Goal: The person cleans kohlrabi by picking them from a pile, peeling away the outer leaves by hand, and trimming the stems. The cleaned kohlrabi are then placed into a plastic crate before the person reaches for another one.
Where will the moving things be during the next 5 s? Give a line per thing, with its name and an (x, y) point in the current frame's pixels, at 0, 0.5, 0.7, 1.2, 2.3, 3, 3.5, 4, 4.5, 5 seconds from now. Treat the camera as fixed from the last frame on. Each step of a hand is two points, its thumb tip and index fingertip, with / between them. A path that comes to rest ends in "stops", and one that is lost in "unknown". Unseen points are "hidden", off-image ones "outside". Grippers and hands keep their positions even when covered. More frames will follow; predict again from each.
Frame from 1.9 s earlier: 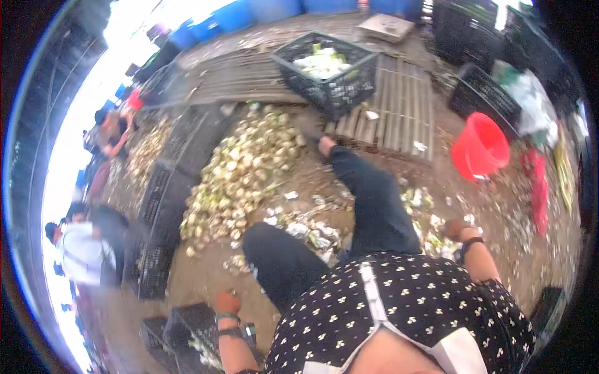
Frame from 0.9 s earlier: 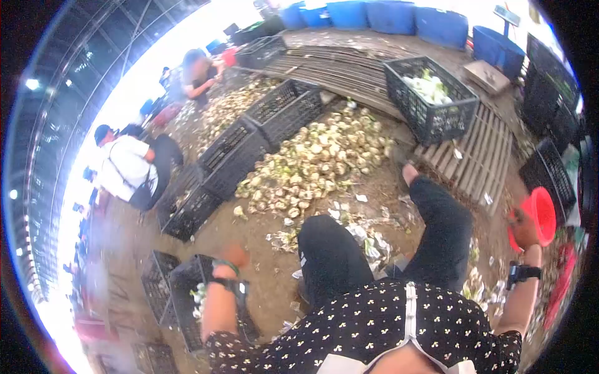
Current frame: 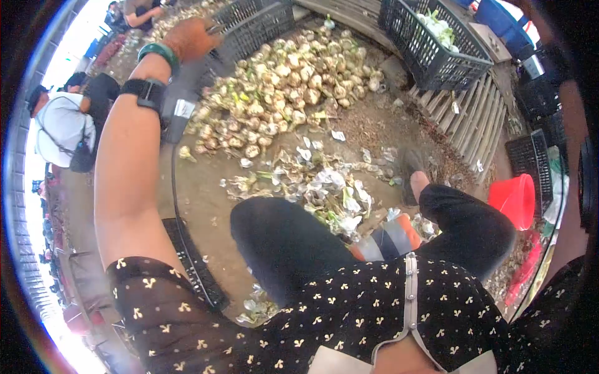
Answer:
small metal knife: (215, 30) (251, 83) hidden hidden hidden hidden hidden (324, 86) hidden hidden
left hand: (219, 37)/(219, 25) (250, 89)/(247, 83) (225, 112)/(220, 113) (149, 219)/(142, 222) (297, 189)/(299, 188) (313, 76)/(322, 60) (332, 66)/(335, 68) (313, 85)/(316, 86) (281, 104)/(285, 101) (261, 130)/(270, 119)
right hand: (430, 9)/outside (349, 59)/(336, 54) (405, 41)/(403, 41) (423, 65)/(418, 59) (376, 19)/(377, 18) (384, 72)/(374, 71) (349, 67)/(357, 60) (329, 86)/(335, 83) (302, 91)/(304, 85) (379, 89)/(385, 87)

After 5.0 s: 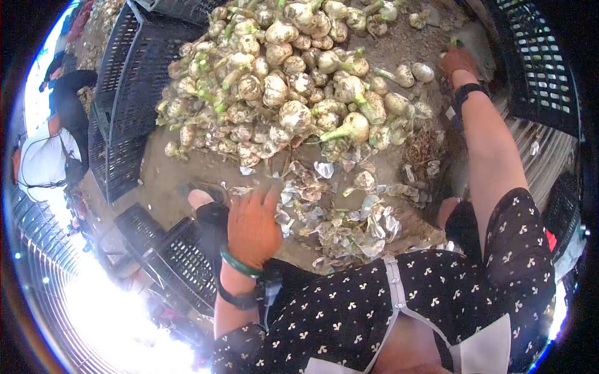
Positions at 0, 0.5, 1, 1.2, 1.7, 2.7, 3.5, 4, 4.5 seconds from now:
large white bulb with green stem: (354, 126) (354, 126) (358, 259) (352, 296) (348, 319) (351, 286) (364, 300) (349, 283) (353, 254)
small dirty bulb with stem: (456, 49) (394, 109) hidden hidden hidden hidden hidden hidden hidden
small metal knife: hidden hidden (291, 259) (296, 281) (321, 306) hidden hidden (325, 283) (324, 284)
left hand: (269, 218)/(276, 187) (284, 251)/(290, 227) (300, 274)/(295, 246) (305, 291)/(306, 272) (321, 316)/(333, 299) (333, 293)/(331, 276) (295, 288)/(301, 276) (323, 289)/(327, 275) (326, 281)/(327, 271)
right hand: (439, 60)/(446, 56) (384, 116)/(388, 108) (341, 288)/(345, 236) (349, 312)/(356, 285) (347, 319)/(345, 320) (346, 304)/(338, 291) (392, 299)/(360, 300) (355, 294)/(345, 272) (351, 265)/(348, 248)

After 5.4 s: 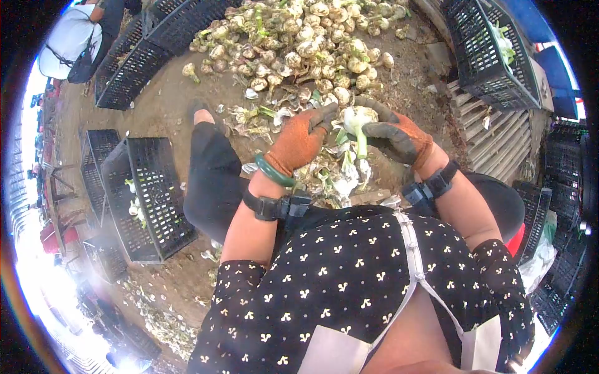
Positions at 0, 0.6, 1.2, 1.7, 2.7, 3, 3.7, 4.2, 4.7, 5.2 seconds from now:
large white bulb with green stem: (359, 120) (352, 124) (357, 125) (365, 121) (360, 138) (360, 129) (358, 135) (374, 136) (523, 14) hidden
small metal knife: (331, 123) (326, 128) (330, 127) (332, 126) (323, 117) (321, 115) (317, 114) (316, 107) (324, 138) (315, 136)
left hand: (327, 128)/(334, 107) (328, 133)/(336, 112) (330, 130)/(340, 112) (336, 129)/(338, 110) (333, 142)/(342, 129) (318, 125)/(318, 107) (329, 124)/(324, 91) (321, 109)/(312, 98) (332, 145)/(331, 136) (316, 140)/(319, 132)
right hand: (368, 124)/(352, 107) (359, 123)/(347, 118) (360, 122)/(351, 119) (365, 125)/(358, 117) (357, 148)/(359, 125) (357, 144)/(357, 118) (361, 150)/(357, 121) (378, 125)/(355, 119) (519, 34)/(485, 10) (391, 106)/(392, 103)

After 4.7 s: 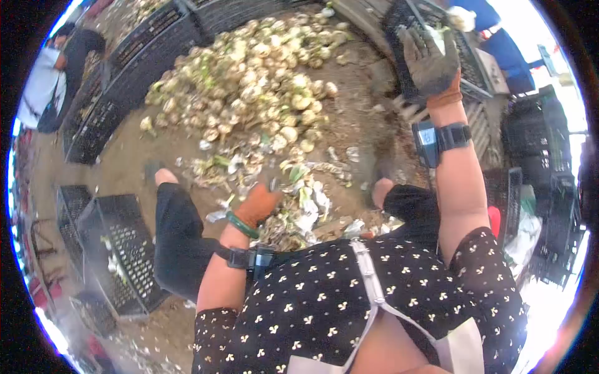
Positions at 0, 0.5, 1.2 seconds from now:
small dirty bulb with stem: hidden (334, 125) (307, 138)
small metal knife: (272, 185) (265, 183) (278, 162)
left hand: (281, 192)/(280, 181) (267, 187)/(269, 179) (279, 170)/(282, 153)
right hand: (454, 44)/(417, 26) (338, 133)/(340, 130) (300, 149)/(302, 133)

